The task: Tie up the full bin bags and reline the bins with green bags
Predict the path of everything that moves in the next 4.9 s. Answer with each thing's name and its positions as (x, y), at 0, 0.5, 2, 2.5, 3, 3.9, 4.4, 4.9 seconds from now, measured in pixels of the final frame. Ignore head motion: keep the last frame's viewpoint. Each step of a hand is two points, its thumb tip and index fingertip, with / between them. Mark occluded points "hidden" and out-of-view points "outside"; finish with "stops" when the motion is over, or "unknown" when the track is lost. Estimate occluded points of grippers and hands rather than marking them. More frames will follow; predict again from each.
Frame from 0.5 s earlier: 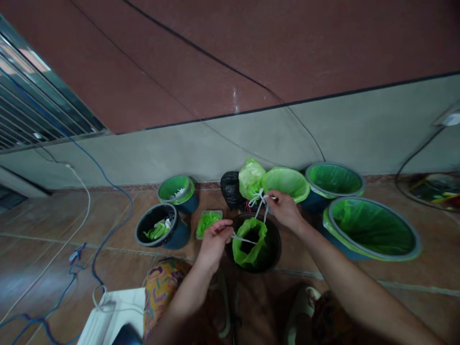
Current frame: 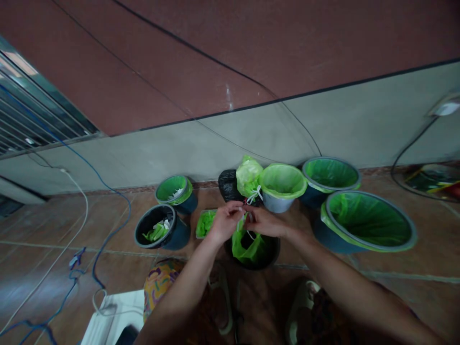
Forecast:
green bin bag with white drawstrings: (248, 245) (247, 241) (249, 235) (249, 234) (250, 238) (249, 239) (251, 241) (254, 242)
left hand: (245, 213)/(245, 205) (240, 257)/(234, 242) (234, 224)/(238, 228) (229, 215)/(231, 219) unknown
right hand: (244, 224)/(237, 217) (243, 215)/(248, 224) (282, 220)/(280, 215) (275, 225)/(282, 229) (249, 218)/(256, 227) (255, 223)/(256, 230) unknown

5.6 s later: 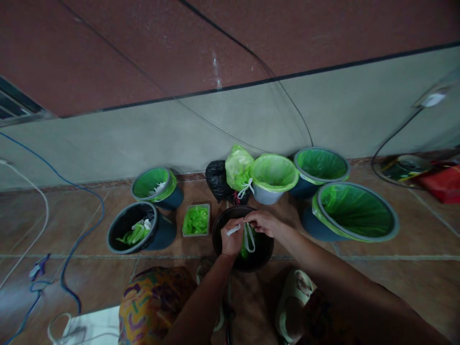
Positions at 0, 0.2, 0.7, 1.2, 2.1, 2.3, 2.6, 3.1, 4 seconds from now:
left hand: (242, 223)/(246, 222) (242, 223)/(246, 224) (239, 220)/(241, 218) (237, 220)/(241, 222) (243, 222)/(242, 232) (244, 225)/(243, 225) (243, 229)/(241, 228) stops

